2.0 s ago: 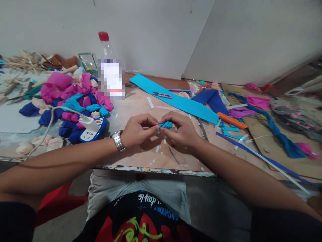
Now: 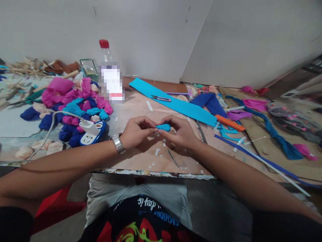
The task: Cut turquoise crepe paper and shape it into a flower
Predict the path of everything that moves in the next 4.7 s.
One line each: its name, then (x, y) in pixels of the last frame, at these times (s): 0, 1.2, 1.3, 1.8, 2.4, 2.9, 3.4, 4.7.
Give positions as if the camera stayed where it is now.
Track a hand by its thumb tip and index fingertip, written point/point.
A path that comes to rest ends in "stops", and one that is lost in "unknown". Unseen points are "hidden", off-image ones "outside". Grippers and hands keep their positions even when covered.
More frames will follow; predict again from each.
small turquoise crepe paper flower bud: (164, 128) (164, 126) (164, 127) (163, 128) (164, 125) (136, 92) (76, 99) hidden
left hand: (160, 131)/(154, 129) (160, 130)/(155, 128) (160, 129)/(154, 128) (160, 132)/(154, 128) (160, 128)/(152, 125) (157, 136)/(160, 135) (161, 145)/(165, 144) (155, 139)/(159, 139)
right hand: (159, 131)/(160, 126) (162, 130)/(160, 125) (161, 130)/(159, 125) (161, 130)/(158, 126) (158, 132)/(158, 124) (132, 100)/(130, 94) (83, 99)/(75, 99) (174, 112)/(173, 111)

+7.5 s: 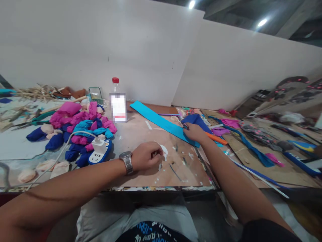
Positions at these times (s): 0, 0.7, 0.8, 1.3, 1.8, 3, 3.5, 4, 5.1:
long turquoise crepe paper sheet: (166, 125) (164, 123) (163, 123) (164, 136) (163, 140) (165, 139) (160, 141) (159, 141) (155, 142)
pink-handled thread snips: (185, 126) (177, 132) (178, 130) (173, 126) (169, 133) (176, 127) (170, 132) (165, 137) (170, 134)
left hand: (158, 156)/(161, 157) (158, 156)/(162, 156) (157, 156)/(161, 156) (160, 150)/(160, 134) (161, 154)/(165, 138) (158, 140)/(160, 141) (160, 138)/(154, 140) (159, 136)/(156, 141) (159, 137)/(160, 138)
right hand: (183, 129)/(183, 125) (177, 135)/(176, 135) (175, 133)/(176, 134) (171, 131)/(172, 133) (167, 142)/(167, 140) (171, 140)/(176, 135) (164, 140)/(170, 139) (160, 144)/(164, 144) (164, 144)/(167, 140)

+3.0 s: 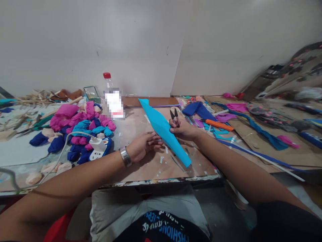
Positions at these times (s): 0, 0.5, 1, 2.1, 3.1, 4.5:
long turquoise crepe paper sheet: (164, 132) (159, 134) (158, 134) (154, 135) (149, 140) (151, 139)
pink-handled thread snips: (175, 118) (169, 124) (164, 129) (168, 125) (166, 132) (168, 131)
left hand: (157, 132)/(160, 134) (158, 131)/(153, 134) (157, 129)/(155, 134) (157, 130)/(159, 131) (155, 131)/(160, 133) unknown
right hand: (170, 132)/(175, 127) (163, 132)/(170, 131) (160, 137)/(164, 136) (163, 137)/(166, 132) (162, 144)/(159, 136) (163, 138)/(160, 138)

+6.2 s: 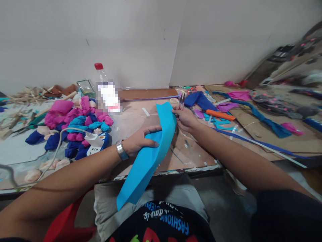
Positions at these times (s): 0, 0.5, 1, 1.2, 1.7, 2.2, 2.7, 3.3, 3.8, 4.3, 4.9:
long turquoise crepe paper sheet: (153, 151) (152, 151) (152, 151) (151, 149) (150, 149) (157, 134) (154, 129) (156, 128) (153, 121) (152, 123) (150, 123)
pink-handled thread snips: (181, 104) (185, 103) (180, 105) (181, 103) (184, 103) (192, 101) (188, 103) (179, 105) (178, 106) (180, 108) (180, 174)
left hand: (160, 145)/(164, 128) (157, 146)/(165, 130) (155, 148)/(167, 126) (156, 144)/(166, 125) (153, 141)/(163, 125) (150, 134)/(155, 118) (144, 121)/(141, 109) (149, 125)/(141, 113) (147, 123)/(138, 112) (153, 127)/(148, 117) (151, 125)/(146, 115)
right hand: (167, 111)/(176, 110) (169, 111)/(180, 110) (166, 112)/(176, 111) (168, 109)/(177, 110) (168, 112)/(178, 110) (174, 105)/(185, 106) (171, 106)/(179, 108) (165, 114)/(176, 112) (166, 116)/(176, 113) (176, 96)/(175, 108) (181, 169)/(174, 182)

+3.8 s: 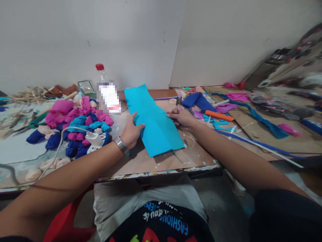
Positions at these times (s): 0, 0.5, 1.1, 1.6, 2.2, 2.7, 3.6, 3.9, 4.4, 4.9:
pink-handled thread snips: (178, 107) (179, 108) (179, 173) (176, 172) (174, 168) (176, 176) (184, 176) stops
left hand: (147, 123)/(138, 112) (153, 127)/(148, 117) (151, 125)/(146, 116) (151, 128)/(145, 115) (148, 127)/(133, 109) (152, 123)/(157, 124) (150, 135)/(161, 129) stops
right hand: (165, 117)/(175, 113) (175, 97)/(174, 109) (180, 168)/(173, 181) (175, 160)/(166, 174) (175, 159)/(167, 171) (175, 159)/(159, 163) (188, 163)/(167, 170) (185, 164)/(173, 175) (182, 166)/(173, 178) (183, 163)/(175, 176)

